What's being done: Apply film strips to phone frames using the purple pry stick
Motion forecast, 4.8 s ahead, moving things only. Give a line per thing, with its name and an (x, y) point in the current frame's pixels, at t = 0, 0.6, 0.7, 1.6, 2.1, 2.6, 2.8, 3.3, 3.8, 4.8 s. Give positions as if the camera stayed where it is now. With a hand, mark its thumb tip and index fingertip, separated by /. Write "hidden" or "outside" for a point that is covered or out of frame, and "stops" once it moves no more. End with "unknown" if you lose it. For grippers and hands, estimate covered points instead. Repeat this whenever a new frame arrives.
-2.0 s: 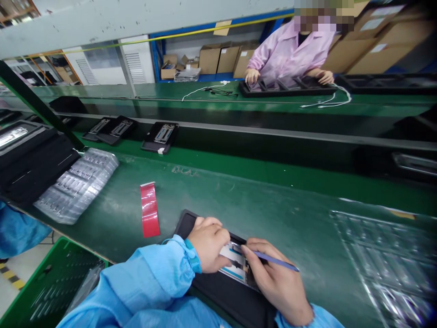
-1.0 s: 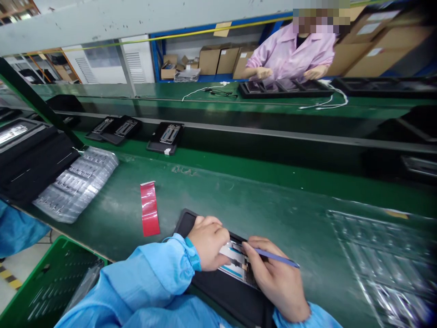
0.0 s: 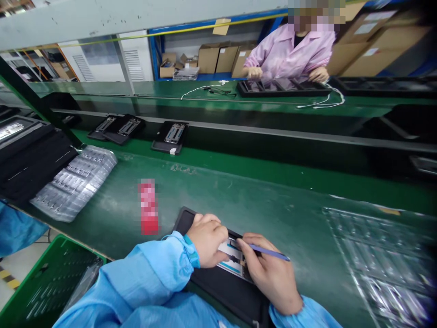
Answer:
purple pry stick: (268, 252) (270, 258) (269, 257) (271, 256) (268, 259) (268, 252) (257, 264) (267, 261) (273, 259) (271, 257)

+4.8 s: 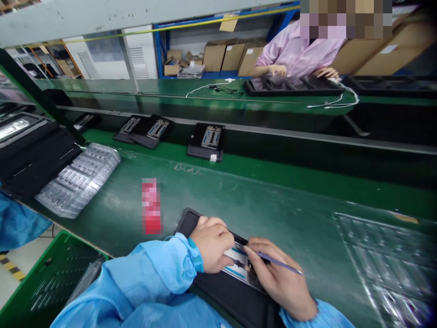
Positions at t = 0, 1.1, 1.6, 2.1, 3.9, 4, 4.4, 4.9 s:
purple pry stick: (277, 262) (261, 262) (284, 269) (318, 279) hidden hidden hidden (235, 287)
red film backing sheet: (152, 207) (152, 207) (152, 207) (177, 239) (202, 271) (202, 271) (201, 272) (160, 222)
left hand: (235, 265)/(229, 248) (234, 264)/(229, 247) (141, 179)/(137, 177) (174, 223)/(174, 218) (201, 265)/(198, 263) (200, 266)/(197, 264) (200, 267)/(196, 264) (148, 192)/(147, 191)

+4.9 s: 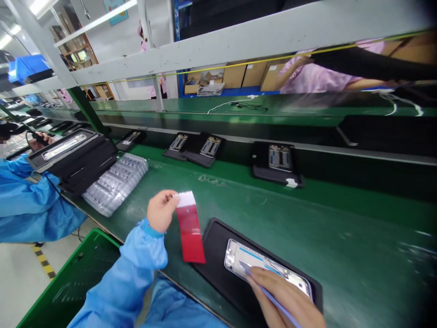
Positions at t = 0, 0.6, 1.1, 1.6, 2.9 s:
purple pry stick: (277, 304) (260, 298) (250, 273) (261, 291) hidden
red film backing sheet: (190, 228) (187, 212) (187, 215) stops
left hand: (181, 197)/(179, 196) (178, 190)/(177, 188) stops
right hand: (256, 288)/(250, 279) (239, 276)/(232, 271) (237, 269)/(235, 265) (237, 272)/(233, 269) unknown

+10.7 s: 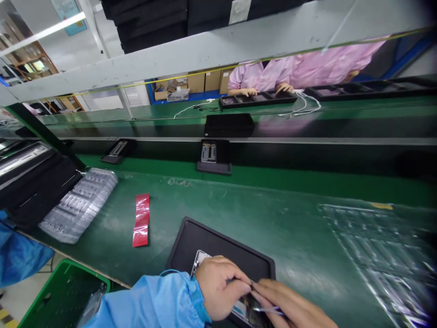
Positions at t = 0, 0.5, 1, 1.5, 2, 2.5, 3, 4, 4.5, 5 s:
purple pry stick: (263, 299) (260, 315) (237, 286) (234, 284) (234, 283) (233, 286) (232, 286) (234, 290) (235, 282) (234, 280)
left hand: (250, 286)/(253, 285) (235, 301)/(233, 262) (235, 302)/(232, 265) (234, 299)/(229, 263) stops

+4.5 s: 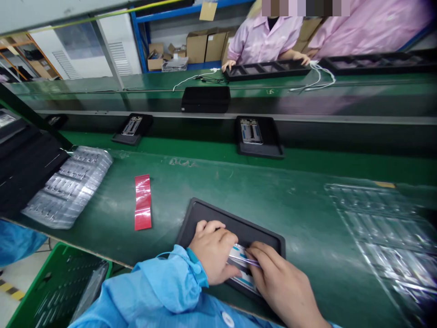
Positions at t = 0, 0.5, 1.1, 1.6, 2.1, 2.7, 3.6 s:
purple pry stick: (245, 261) (244, 259) (241, 264) (309, 278) (280, 268) (281, 268) (291, 283)
right hand: (253, 257)/(246, 250) (252, 255)/(247, 249) (252, 264)/(244, 250) (274, 263)/(264, 254) (257, 258)/(253, 254) (257, 258)/(253, 255) (262, 266)/(260, 263)

